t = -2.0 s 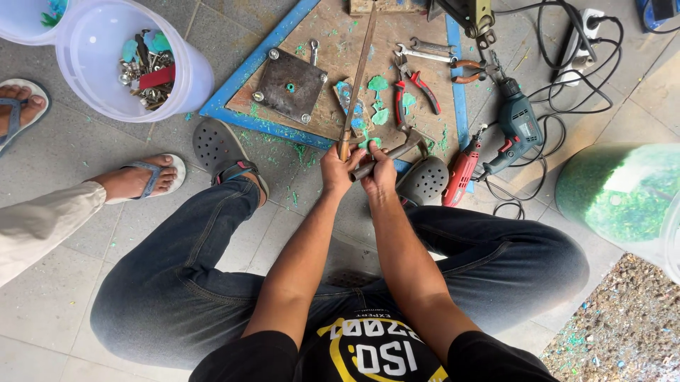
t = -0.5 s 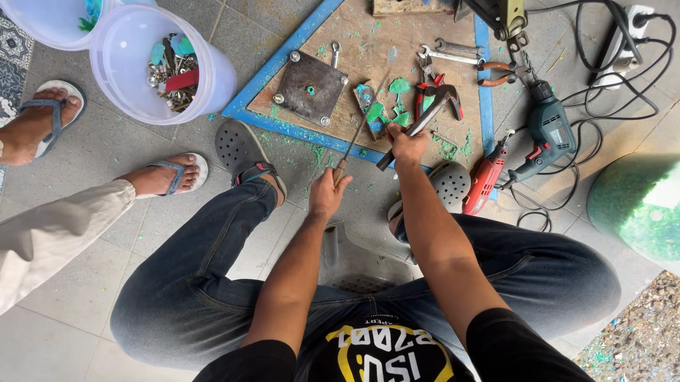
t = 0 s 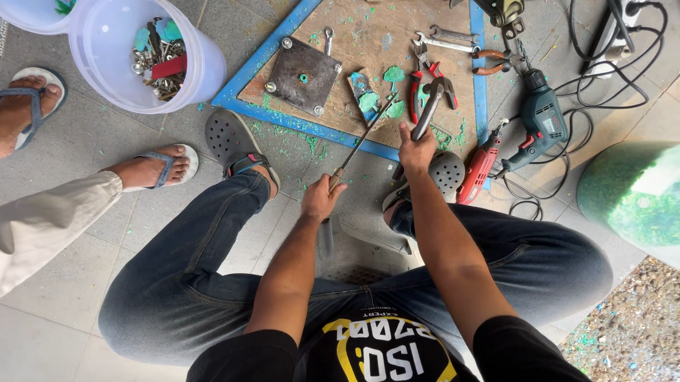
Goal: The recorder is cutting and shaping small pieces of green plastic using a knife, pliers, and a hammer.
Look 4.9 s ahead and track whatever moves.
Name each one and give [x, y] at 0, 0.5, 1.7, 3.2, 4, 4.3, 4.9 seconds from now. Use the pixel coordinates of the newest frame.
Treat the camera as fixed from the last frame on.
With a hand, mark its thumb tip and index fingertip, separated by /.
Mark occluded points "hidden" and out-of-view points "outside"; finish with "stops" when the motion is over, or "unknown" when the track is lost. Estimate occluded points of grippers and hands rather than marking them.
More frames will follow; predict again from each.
claw hammer: [427, 115] [431, 119] [411, 114] [411, 108] [411, 105] [411, 106] [417, 104]
right hand: [402, 123]/[412, 134] [413, 127]/[413, 140] [387, 120]/[397, 125] [385, 118]/[397, 122] [386, 120]/[398, 121] [385, 119]/[398, 120] [397, 117]/[406, 127]

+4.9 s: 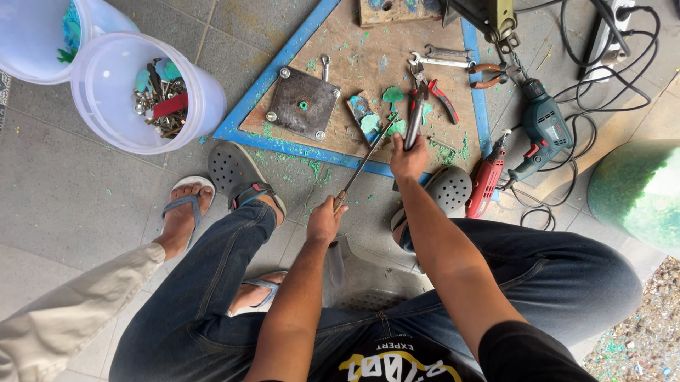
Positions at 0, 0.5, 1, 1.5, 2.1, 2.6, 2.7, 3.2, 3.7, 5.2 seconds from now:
long knife with wooden handle: [364, 160] [363, 155] [364, 153] [363, 158] [363, 150] [359, 151] [360, 153] [364, 146] [358, 152] [357, 146]
claw hammer: [414, 120] [418, 133] [418, 140] [401, 150] [403, 140] [401, 142] [401, 143] [401, 142] [400, 144] [396, 139]
left hand: [347, 207]/[334, 206] [345, 201]/[333, 199] [345, 198]/[332, 197] [347, 198]/[336, 197] [345, 193]/[333, 192] stops
right hand: [395, 134]/[405, 144] [403, 148]/[410, 161] [402, 154]/[409, 170] [391, 164]/[403, 176] [392, 156]/[402, 170] [391, 155]/[402, 169] [390, 158]/[401, 171] [389, 158]/[399, 170] [390, 157]/[400, 170] [388, 152]/[396, 165]

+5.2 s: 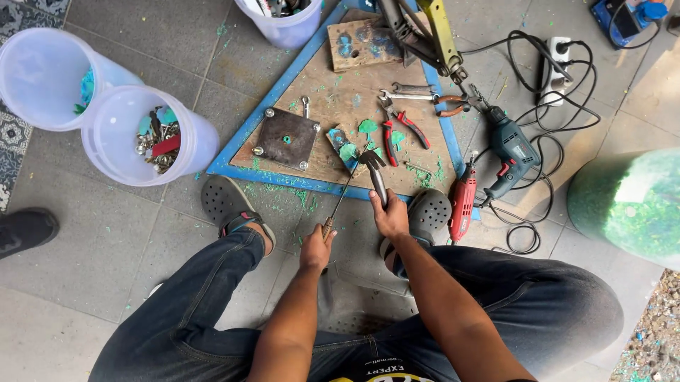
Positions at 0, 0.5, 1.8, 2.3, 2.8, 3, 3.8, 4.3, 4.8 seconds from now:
long knife with wooden handle: [344, 191] [343, 193] [343, 192] [346, 196] [347, 185] [345, 188] [337, 211] [331, 198] [304, 194]
claw hammer: [377, 180] [372, 171] [374, 170] [376, 176] [382, 159] [376, 171] [392, 156] [386, 132] [401, 122]
left hand: [335, 231]/[324, 232] [338, 231]/[326, 232] [336, 229]/[325, 229] [335, 229]/[325, 230] [335, 228]/[325, 229] [334, 227]/[325, 228] [344, 227]/[331, 227] [337, 220]/[327, 225] [318, 213]/[312, 221]
right hand: [370, 192]/[381, 204] [364, 187]/[379, 198] [371, 185]/[382, 193] [372, 193]/[379, 196] [377, 182]/[382, 186] [378, 187]/[383, 191] [373, 169]/[379, 179] [378, 145]/[394, 155] [400, 137]/[416, 134]

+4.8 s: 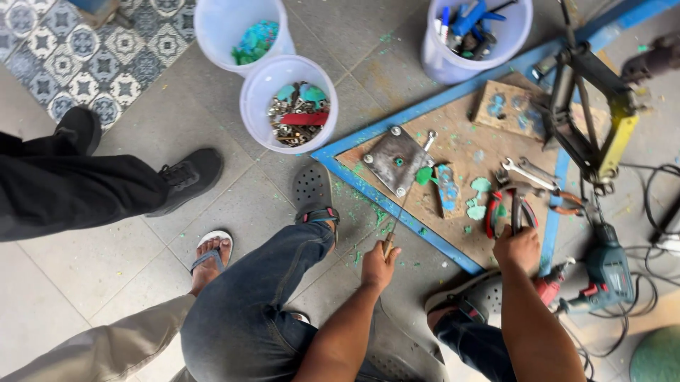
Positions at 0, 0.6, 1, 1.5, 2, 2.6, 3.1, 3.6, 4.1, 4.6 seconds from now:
long knife with wooden handle: [396, 223] [402, 220] [404, 247] [405, 226] [408, 212] [412, 205] [415, 207] [415, 208] [438, 192] [438, 220]
claw hammer: [516, 212] [516, 234] stops
translucent bucket of metal hardware: [289, 104] [289, 104] [289, 104] [289, 104] [289, 104] [312, 99] [358, 50] stops
translucent bucket of blue and green plastic bits: [243, 30] [243, 30] [243, 30] [243, 30] [243, 30] [243, 30] [243, 30] [243, 30] [231, 33] [261, 88]
left hand: [400, 247]/[387, 249] [406, 242]/[395, 247] [412, 243]/[404, 247] [411, 240]/[402, 246] [410, 239]/[401, 247] [411, 240]/[402, 247] [411, 243]/[400, 251] [409, 247]/[399, 253] [415, 262]/[412, 256] [413, 251]/[406, 237]
right hand: [506, 225]/[523, 231] [360, 119]/[360, 108] [315, 112]/[315, 94] [296, 88]/[297, 82] [277, 45]/[293, 18] [338, 75]/[343, 71] [354, 47]/[355, 45] [358, 50]/[364, 46] [255, 97]/[244, 65] [271, 123]/[272, 114]

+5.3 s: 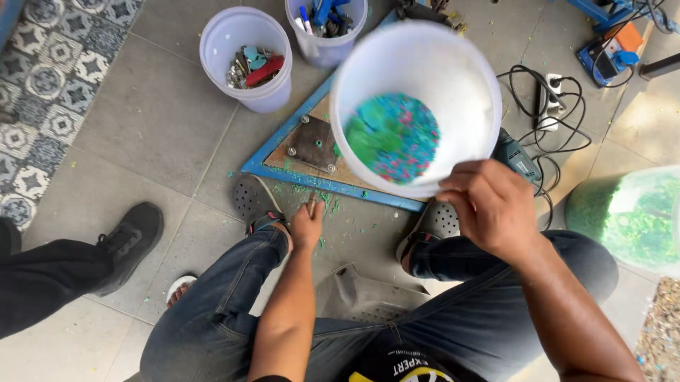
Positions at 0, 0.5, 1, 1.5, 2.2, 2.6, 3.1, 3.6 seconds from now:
long knife with wooden handle: [316, 191] [288, 167] [319, 184] [446, 217] [481, 133] [469, 131] [473, 130] [474, 117]
translucent bucket of blue and green plastic bits: [415, 109] [357, 274] [346, 276] [346, 276] [351, 255] [354, 254] [346, 251] [177, 205]
left hand: [323, 205]/[313, 213] [304, 218]/[297, 224] [355, 233]/[347, 237] [453, 278]/[435, 255] [321, 264]/[312, 261] [324, 273]/[317, 271] [313, 273]/[304, 270] [146, 266]/[144, 267]
right hand: [436, 193]/[447, 184] [399, 288]/[394, 281] [374, 268]/[374, 256] [488, 238]/[487, 253] [511, 169]/[518, 159] [486, 161]/[489, 149] [503, 171]/[509, 159] [551, 244]/[559, 240]

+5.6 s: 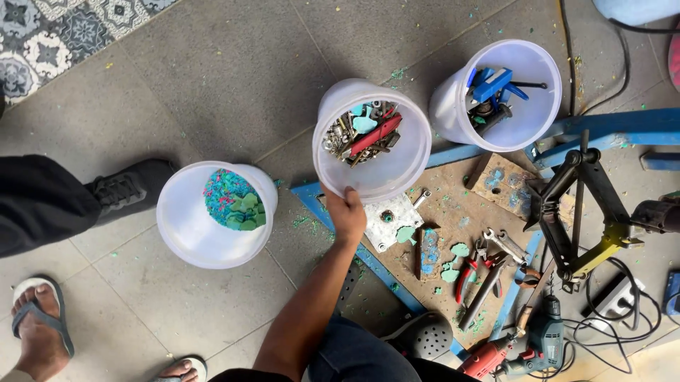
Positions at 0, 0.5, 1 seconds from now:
translucent bucket of metal hardware: [372, 141] [311, 160] [389, 160]
left hand: [350, 192]/[325, 167] [334, 199]/[301, 190] [360, 184]/[328, 170]

